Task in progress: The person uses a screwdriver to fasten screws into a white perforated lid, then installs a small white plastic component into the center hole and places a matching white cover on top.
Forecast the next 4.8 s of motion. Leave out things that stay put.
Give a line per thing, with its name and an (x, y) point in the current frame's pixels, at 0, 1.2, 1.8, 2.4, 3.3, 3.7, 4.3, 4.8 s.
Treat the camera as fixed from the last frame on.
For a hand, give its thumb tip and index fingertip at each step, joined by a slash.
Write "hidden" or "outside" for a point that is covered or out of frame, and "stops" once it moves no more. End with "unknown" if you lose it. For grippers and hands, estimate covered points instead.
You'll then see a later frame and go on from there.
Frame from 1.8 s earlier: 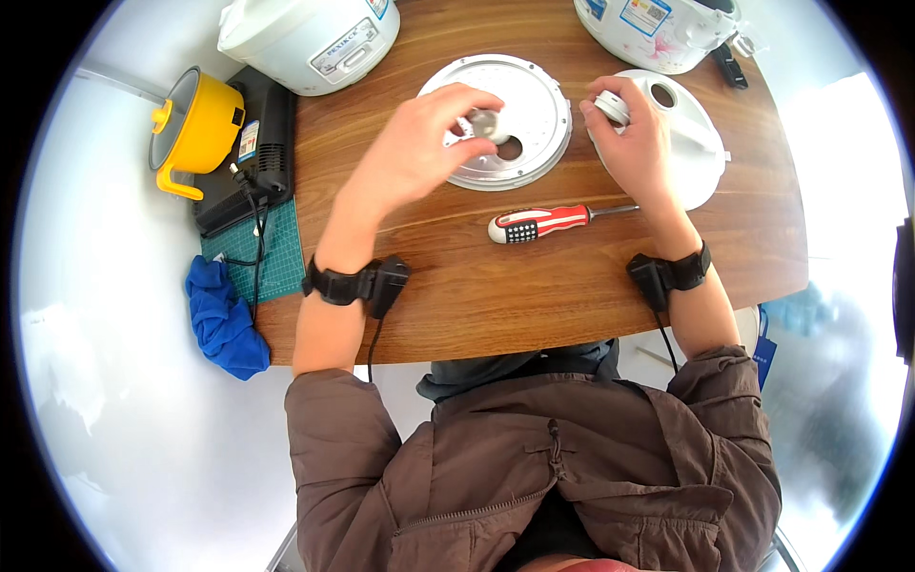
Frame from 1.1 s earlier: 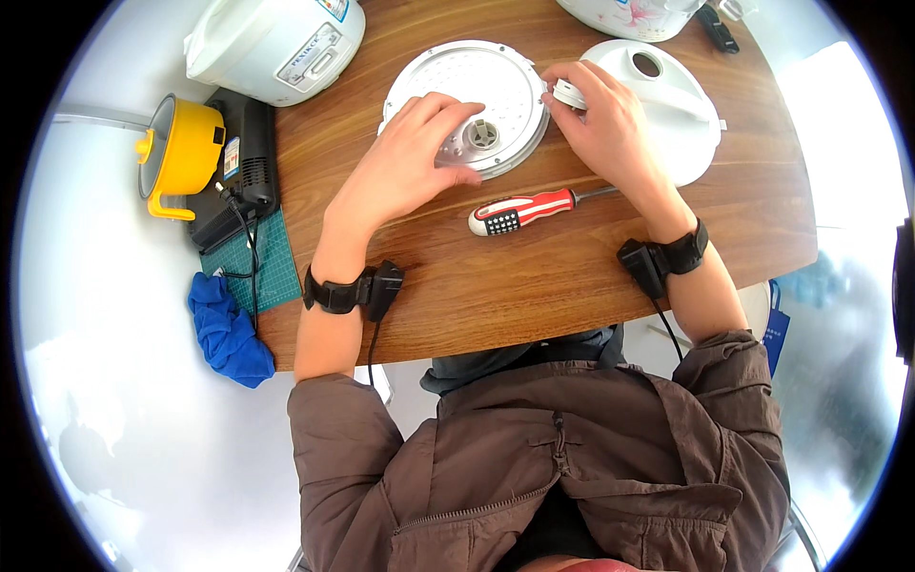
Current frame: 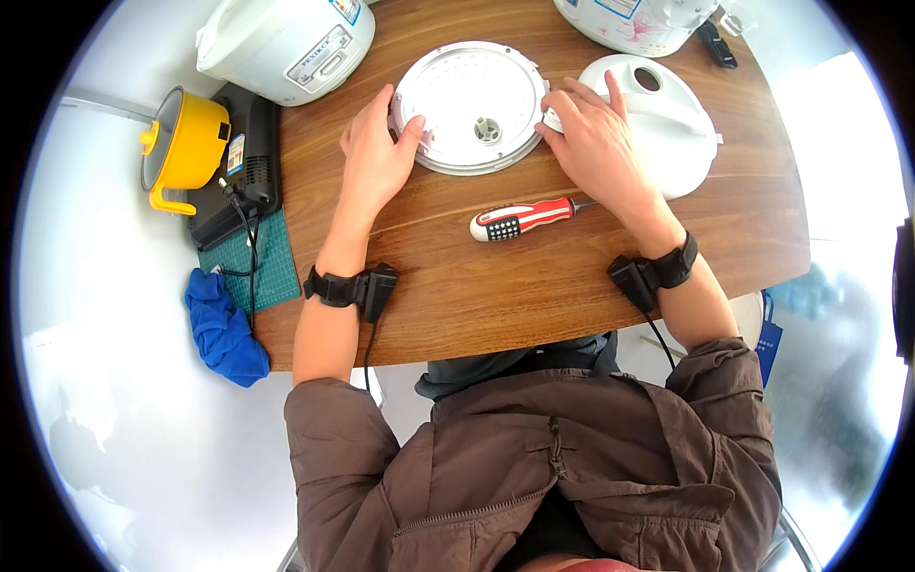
round perforated inner lid: (470, 107) (472, 108) (482, 86) (477, 78) (457, 67) (464, 76) (484, 78) (478, 79)
small cream spoked valve insert: (488, 130) (476, 139) (482, 120) (466, 125) (445, 127) (451, 131) stops
small white steam vent cap: (555, 119) (612, 93) (621, 95) (616, 105) (625, 132) (635, 154) (648, 143) (646, 140)
left hand: (419, 121)/(385, 90) (403, 107)/(395, 90) (413, 107)/(440, 80) (460, 128)/(448, 99) (445, 125)/(433, 97) (456, 130)/(447, 102) (454, 138)/(454, 103) (450, 137)/(447, 100)
right hand: (544, 122)/(554, 105) (574, 76)/(577, 73) (590, 78)/(601, 72) (577, 89)/(591, 81) (563, 127)/(594, 108) (566, 146)/(607, 126) (582, 132)/(621, 115) (586, 128)/(620, 117)

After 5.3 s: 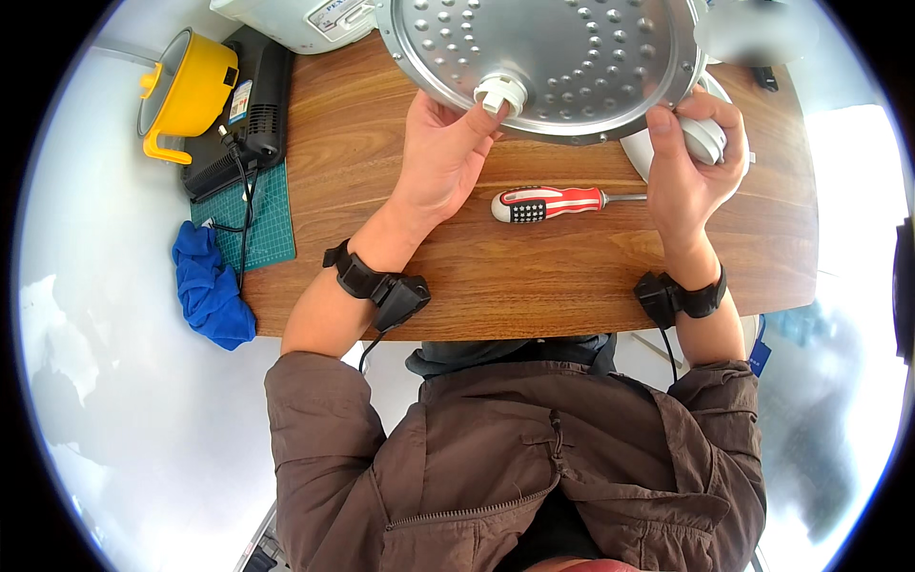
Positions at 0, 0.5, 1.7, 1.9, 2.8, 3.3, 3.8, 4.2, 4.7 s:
round perforated inner lid: (542, 43) (545, 42) (542, 44) (542, 44) (526, 54) (422, 184) stops
small cream spoked valve insert: (500, 94) (506, 92) (506, 92) (506, 92) (496, 95) (473, 93) (468, 93) stops
small white steam vent cap: (702, 139) (702, 127) (694, 121) (693, 122) (686, 172) hidden hidden hidden hidden
left hand: (493, 101)/(485, 68) (498, 107)/(492, 66) (492, 97)/(499, 64) (493, 97)/(499, 66) (491, 97)/(485, 64) (391, 54)/(468, 27) (431, 26)/(502, 39) (395, 42)/(467, 20) (388, 43)/(461, 21)
right hand: (649, 110)/(680, 107) (658, 102)/(683, 93) (653, 99)/(674, 87) (652, 99)/(673, 87) (613, 145)/(660, 136) (571, 246)/(596, 247) (564, 259)/(590, 262) (561, 261)/(588, 260) (555, 261)/(585, 263)

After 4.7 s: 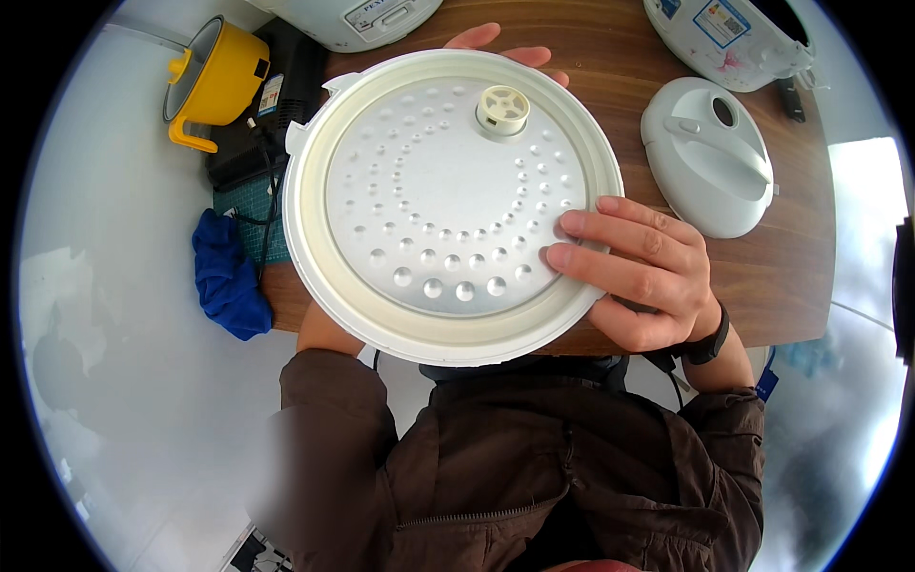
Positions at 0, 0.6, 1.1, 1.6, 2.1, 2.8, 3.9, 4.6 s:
round perforated inner lid: (453, 203) (456, 197) (556, 64) (556, 71) (557, 71) (545, 85) (530, 93) (530, 99)
small white steam vent cap: hidden hidden (671, 221) (669, 151) (668, 154) (674, 146) (642, 124) (621, 143)
left hand: (429, 51)/(504, 34) (435, 57)/(506, 44) (500, 96)/(479, 62) (504, 95)/(480, 78) (510, 103)/(504, 75) (429, 61)/(482, 40) (453, 72)/(466, 60) (459, 73)/(470, 62)
right hand: (581, 286)/(609, 291) (588, 268)/(613, 270) (618, 179)/(647, 178) (623, 136)/(640, 132) (624, 138)/(640, 136) (640, 131)/(652, 120) (627, 128)/(625, 99) (595, 151)/(619, 122)

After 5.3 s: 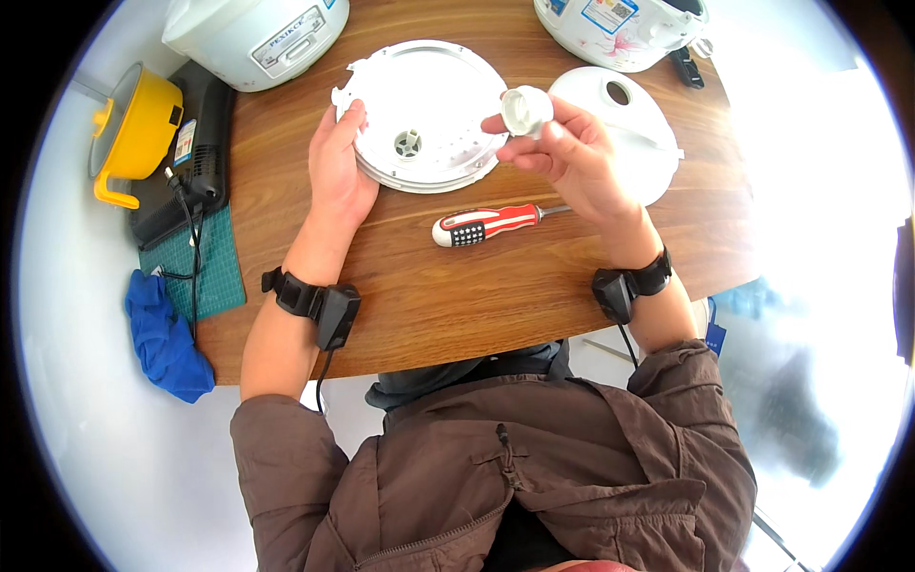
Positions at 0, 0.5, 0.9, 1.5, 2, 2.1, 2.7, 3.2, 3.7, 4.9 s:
small white steam vent cap: (525, 110) (555, 113) (628, 71) (619, 90) stops
right hand: (545, 121)/(504, 99) (598, 90)/(521, 124) (626, 77)/(629, 66) (621, 102)/(627, 80) (629, 97)/(622, 83) (628, 96)/(621, 82) (630, 158)/(627, 96) (633, 105)/(626, 83) (627, 101)/(620, 79) (627, 99)/(623, 75)

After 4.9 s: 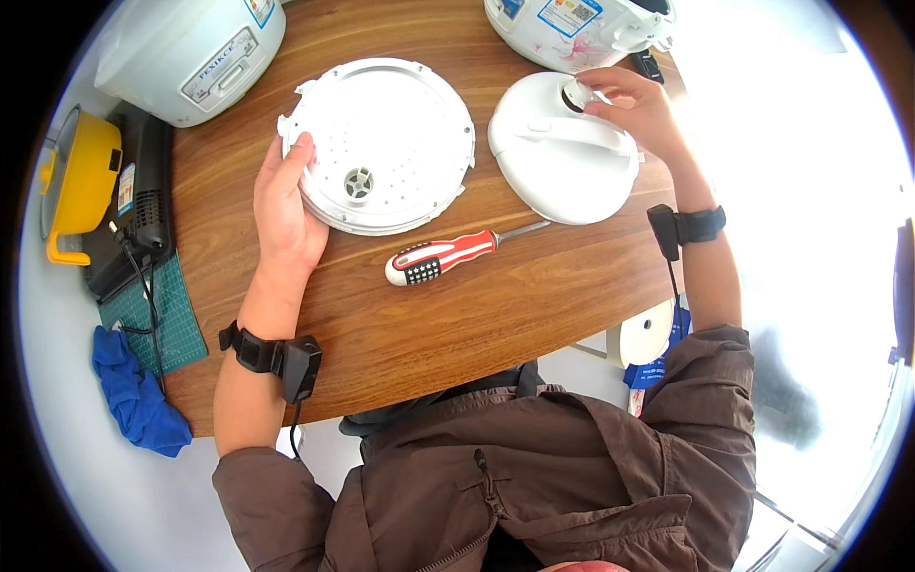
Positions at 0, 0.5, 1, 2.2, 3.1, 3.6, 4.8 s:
round perforated inner lid: (382, 144) (384, 144) (382, 142) (344, 190) (355, 161) (378, 145) (399, 204)
small cream spoked valve insert: (359, 183) (362, 182) (366, 176) hidden (377, 178) (382, 174) (391, 194)
small white steam vent cap: (578, 94) (577, 99) (598, 91) (440, 51) (456, 39) (521, 38) (409, 77)
white outer lid cover with handle: (563, 147) (565, 147) (565, 146) (405, 129) (419, 118) (474, 105) (445, 131)
left hand: (304, 134)/(315, 112) (306, 133)/(317, 112) (309, 131)/(321, 110) (304, 126)/(335, 102) (300, 129)/(334, 102) (295, 129)/(333, 97) (319, 127)/(358, 113)
right hand: (587, 106)/(582, 81) (595, 134)/(596, 109) (596, 151)/(599, 118) (431, 116)/(444, 77) (450, 94)/(467, 61) (507, 97)/(522, 64) (500, 71)/(452, 65)

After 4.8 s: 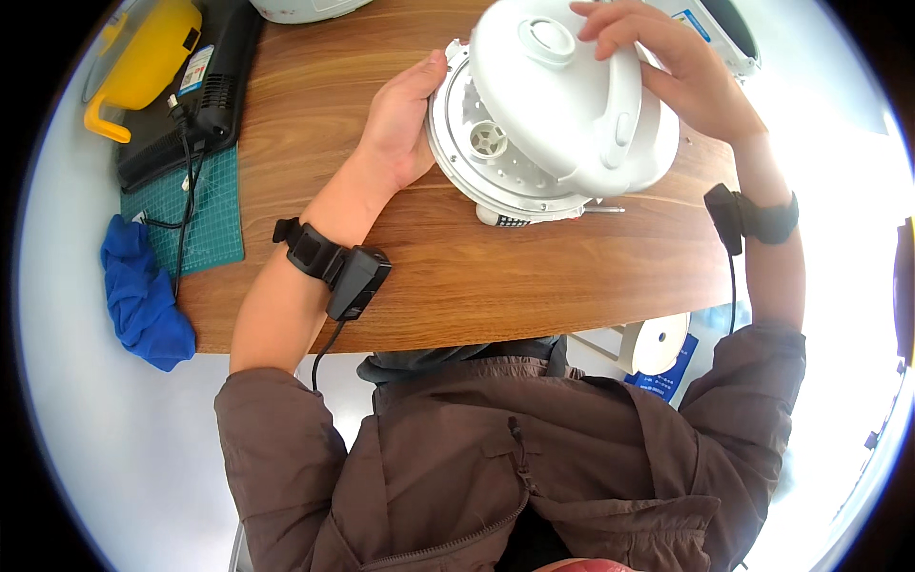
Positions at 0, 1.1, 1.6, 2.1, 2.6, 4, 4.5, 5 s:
round perforated inner lid: (493, 150) hidden hidden hidden hidden (563, 0) (507, 37) (517, 41)
small cream spoked valve insert: (488, 139) hidden hidden hidden (478, 94) outside (442, 18) (454, 22)
small white steam vent cap: (548, 39) (505, 140) (497, 146) (495, 129) (654, 124) hidden (667, 135) hidden
white outer lid cover with handle: (575, 93) (534, 133) (525, 138) (522, 111) (514, 79) (684, 37) (596, 118) (607, 117)
left hand: (436, 57)/(475, 57) (454, 62)/(495, 62) (486, 67)/(506, 64) (474, 56)/(491, 48) (432, 33)/(453, 29) outside/(453, 7) outside outside/(444, 3)
right hand: (627, 60)/(597, 41) (589, 109)/(582, 131) (576, 119)/(549, 121) (510, 155)/(508, 107) (651, 131)/(660, 115) (636, 10)/(635, 8) (587, 24)/(569, 25) (606, 22)/(583, 25)

